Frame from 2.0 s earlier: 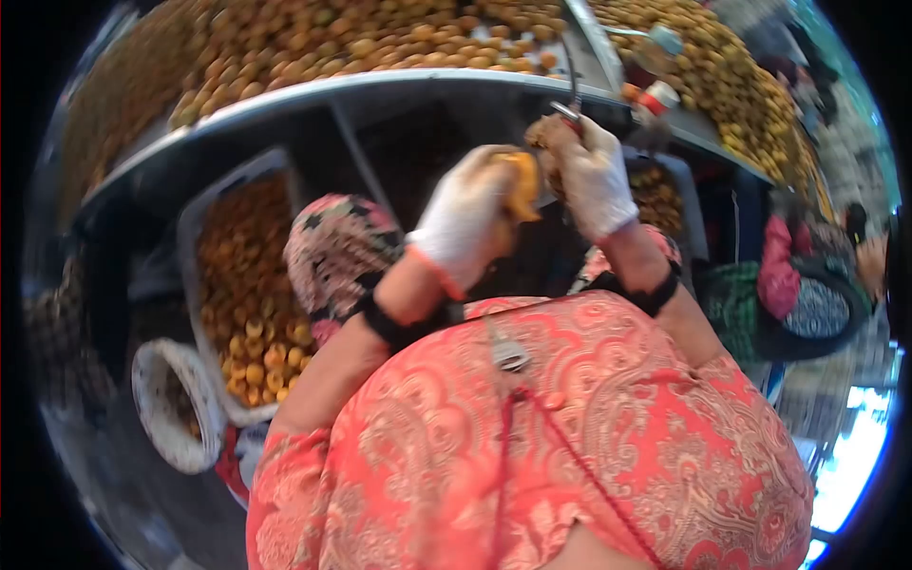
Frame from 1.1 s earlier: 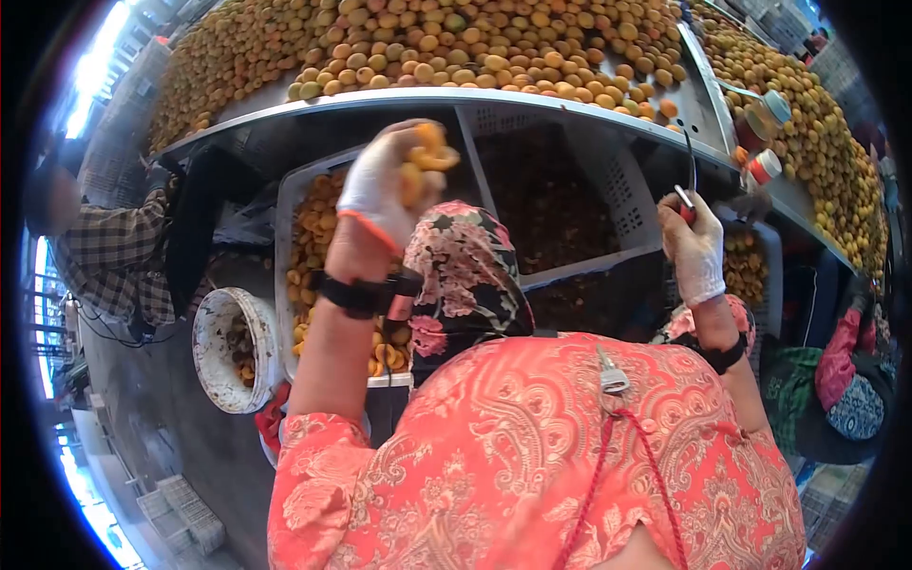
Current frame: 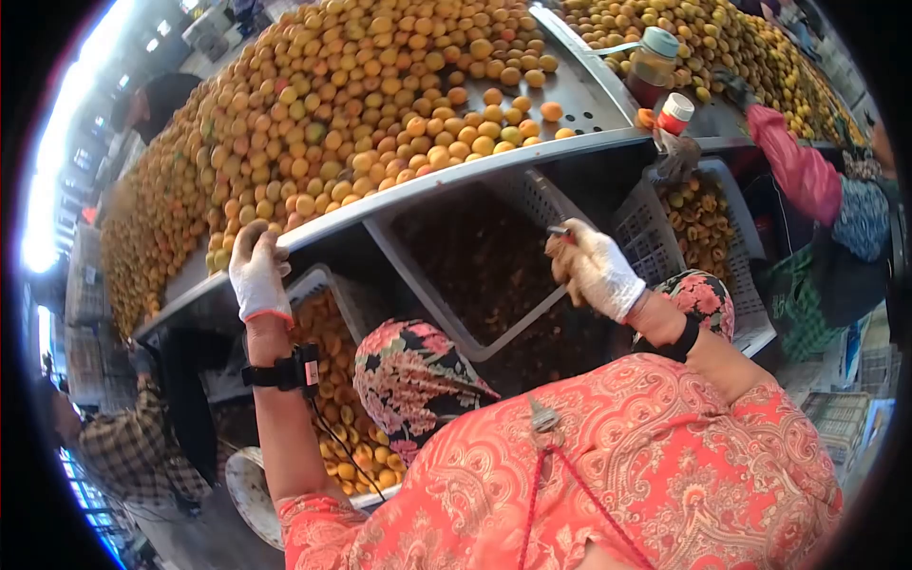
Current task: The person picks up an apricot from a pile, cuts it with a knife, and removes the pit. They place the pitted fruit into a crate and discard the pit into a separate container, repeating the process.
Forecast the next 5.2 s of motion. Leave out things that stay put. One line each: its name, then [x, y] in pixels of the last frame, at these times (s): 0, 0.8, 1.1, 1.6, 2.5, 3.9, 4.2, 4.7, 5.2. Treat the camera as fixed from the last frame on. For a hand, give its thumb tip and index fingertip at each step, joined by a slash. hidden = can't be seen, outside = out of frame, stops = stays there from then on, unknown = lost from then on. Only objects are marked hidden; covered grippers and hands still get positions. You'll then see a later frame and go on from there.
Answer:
curved knife with red handle: [557, 231] [598, 194] [577, 232] [584, 276] [584, 256] [573, 257] [612, 249] [602, 195] [585, 225]
small orange apricot: hidden [441, 121] [521, 190] [527, 235] [557, 219] [552, 228] [526, 226] hidden hidden
left hand: [270, 232]/[267, 223] [443, 131]/[439, 115] [533, 200]/[521, 169] [545, 247]/[525, 211] [564, 238]/[549, 199] [542, 219]/[551, 225] [494, 206]/[531, 221] [584, 251]/[592, 270] [556, 223]/[598, 249]
right hand: [559, 251]/[553, 252] [596, 215]/[594, 222] [581, 256]/[583, 253] [584, 301]/[589, 296] [580, 280]/[591, 273] [576, 284]/[584, 272] [605, 290]/[610, 279] [589, 222]/[595, 239] [582, 249]/[609, 242]

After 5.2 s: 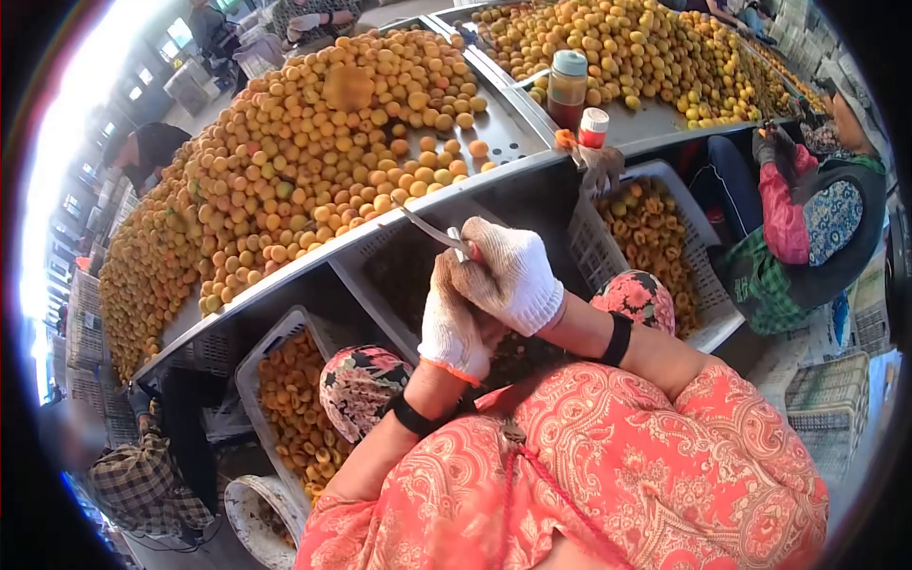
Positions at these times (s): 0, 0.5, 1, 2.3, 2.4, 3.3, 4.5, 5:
curved knife with red handle: [452, 242] [469, 218] [428, 240] [429, 227] [450, 204] [467, 199] [473, 192] [481, 192]
left hand: [439, 245]/[485, 261] [452, 239]/[475, 233] [431, 253]/[459, 274] [418, 255]/[444, 275] [420, 252]/[441, 261] [428, 261]/[431, 245] [445, 273]/[449, 263] [451, 277]/[455, 262]
right hand: [451, 261]/[476, 253] [464, 233]/[474, 239] [428, 253]/[440, 251] [421, 241]/[433, 249] [437, 217]/[438, 230] [425, 203]/[429, 212] [441, 189]/[451, 216] [454, 183]/[472, 222]

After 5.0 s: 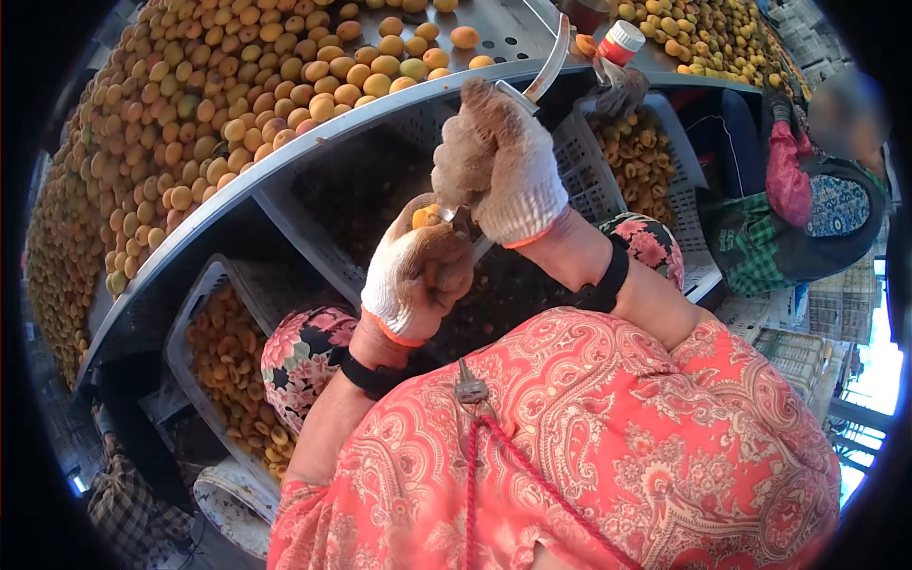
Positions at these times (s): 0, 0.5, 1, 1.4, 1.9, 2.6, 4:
curved knife with red handle: [524, 100] [524, 134] [546, 146] [529, 169] [493, 159] [400, 188] [433, 204]
left hand: [452, 230]/[450, 201] [462, 213]/[453, 192] [386, 257]/[392, 255] [240, 306]/[257, 300] [122, 381]/[119, 379] [135, 174]/[135, 163] [301, 224]/[278, 110]
right hand: [475, 77]/[500, 147] [492, 99]/[515, 146] [497, 132]/[517, 169] [472, 167]/[504, 205] [442, 167]/[449, 179] [409, 218]/[418, 211] [446, 250]/[460, 243]

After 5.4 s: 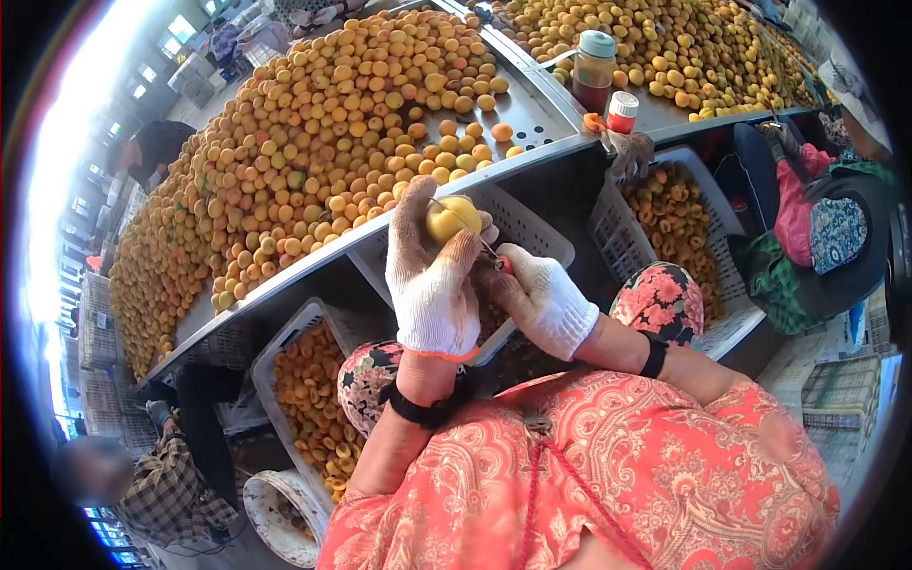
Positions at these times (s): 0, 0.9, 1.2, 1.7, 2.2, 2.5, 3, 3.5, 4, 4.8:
curved knife with red handle: [493, 255] [484, 251] [489, 246] [482, 247] [500, 204] [521, 186] [514, 201] [516, 236] [536, 275] [683, 222]
yellow apricot: [453, 221] [465, 219] [469, 217] [466, 219] [447, 225] hidden hidden hidden hidden [541, 319]
left hand: [467, 225]/[435, 186] [432, 217]/[475, 211] [444, 219]/[455, 195] [440, 211]/[462, 205] [427, 216]/[454, 211] [526, 246]/[504, 199] [468, 234]/[501, 214] [486, 245]/[544, 234] [529, 255]/[562, 303] [519, 278]/[562, 287]
right hand: [489, 278]/[498, 272] [482, 275]/[494, 274] [488, 273]/[498, 267] [485, 270]/[491, 263] [498, 237]/[517, 230] [507, 207]/[508, 202] [512, 218]/[527, 226] [519, 259]/[545, 259] [546, 286]/[546, 272] [663, 195]/[649, 256]

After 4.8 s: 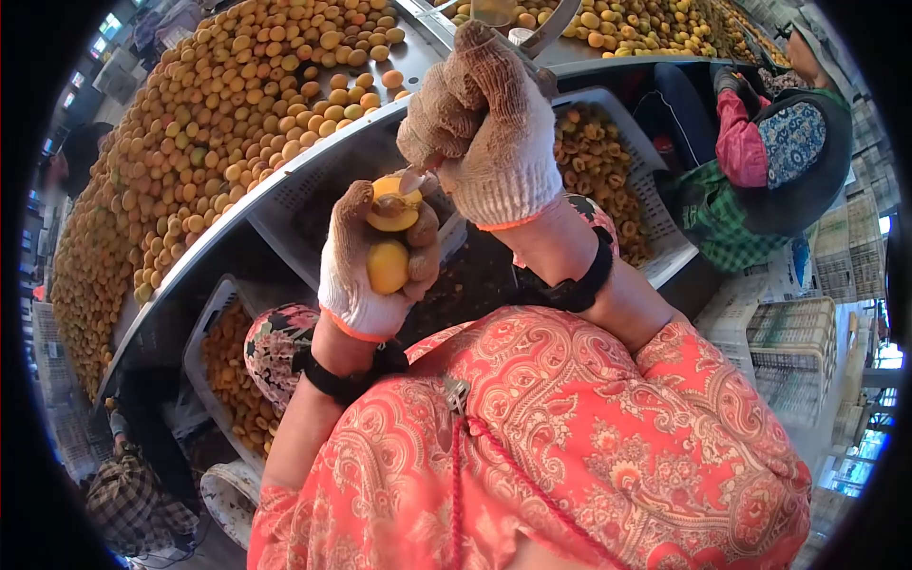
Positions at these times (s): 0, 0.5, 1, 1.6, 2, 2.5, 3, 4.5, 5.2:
curved knife with red handle: [519, 54] [521, 91] [520, 84] [492, 82] [496, 82] [374, 182] [371, 153] [376, 168] [383, 165]
yellow apricot: [392, 225] [413, 245] [417, 238] [409, 181] [377, 201] [357, 248] [176, 346] hidden hidden
left hand: [358, 178]/[413, 187] [400, 201]/[418, 215] [450, 227]/[447, 217] [413, 187]/[410, 156] [395, 163]/[406, 176] [340, 161]/[376, 201] [163, 321]/[169, 325] [213, 181]/[211, 170] [255, 150]/[246, 141]
right hand: [481, 27]/[485, 104] [468, 70]/[472, 139] [476, 76]/[488, 118] [447, 73]/[463, 105] [463, 63]/[470, 95] [383, 198]/[361, 188] [349, 191]/[351, 197] [376, 189]/[385, 195] [385, 182]/[393, 180]

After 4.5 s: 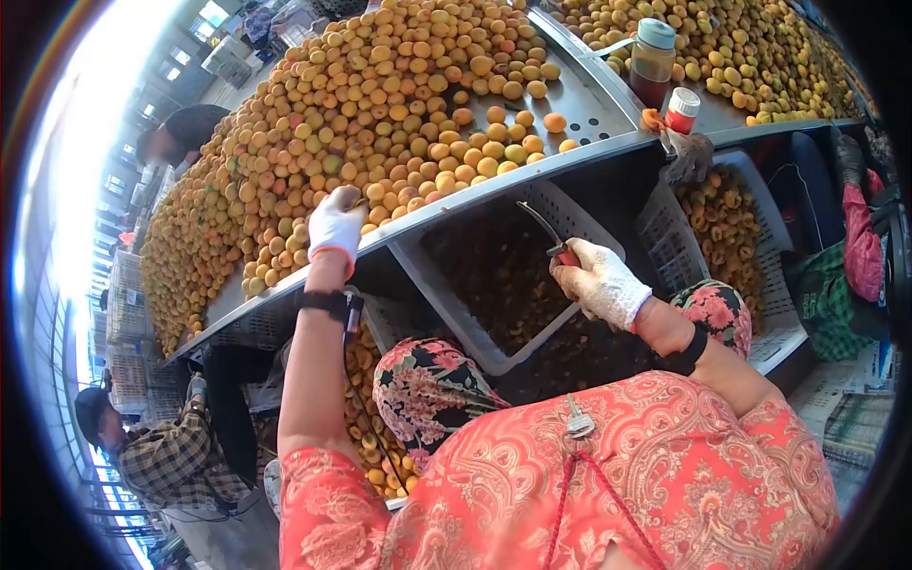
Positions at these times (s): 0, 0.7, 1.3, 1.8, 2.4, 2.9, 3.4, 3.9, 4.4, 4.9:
curved knife with red handle: [559, 247] [562, 240] [545, 250] [572, 280] [552, 278] [556, 273] [566, 279] [610, 226] [567, 244] [579, 216]
pinkish orange apricot: hidden hidden [450, 203] [504, 245] [508, 229] [526, 237] [497, 235] hidden hidden hidden
left hand: [359, 206]/[355, 192] [404, 174]/[391, 160] [461, 230]/[455, 172] [525, 270]/[496, 215] [483, 224]/[513, 218] [522, 241]/[537, 228] [465, 225]/[504, 228] [583, 263]/[577, 226] [539, 244]/[577, 253] [553, 226]/[588, 228]
right hand: [559, 272]/[562, 274] [565, 261]/[569, 257] [543, 268]/[535, 266] [558, 307]/[568, 301] [550, 304]/[568, 288] [548, 300]/[565, 279] [557, 307]/[571, 286] [591, 244]/[588, 248] [564, 265]/[585, 255] [567, 236]/[583, 239]

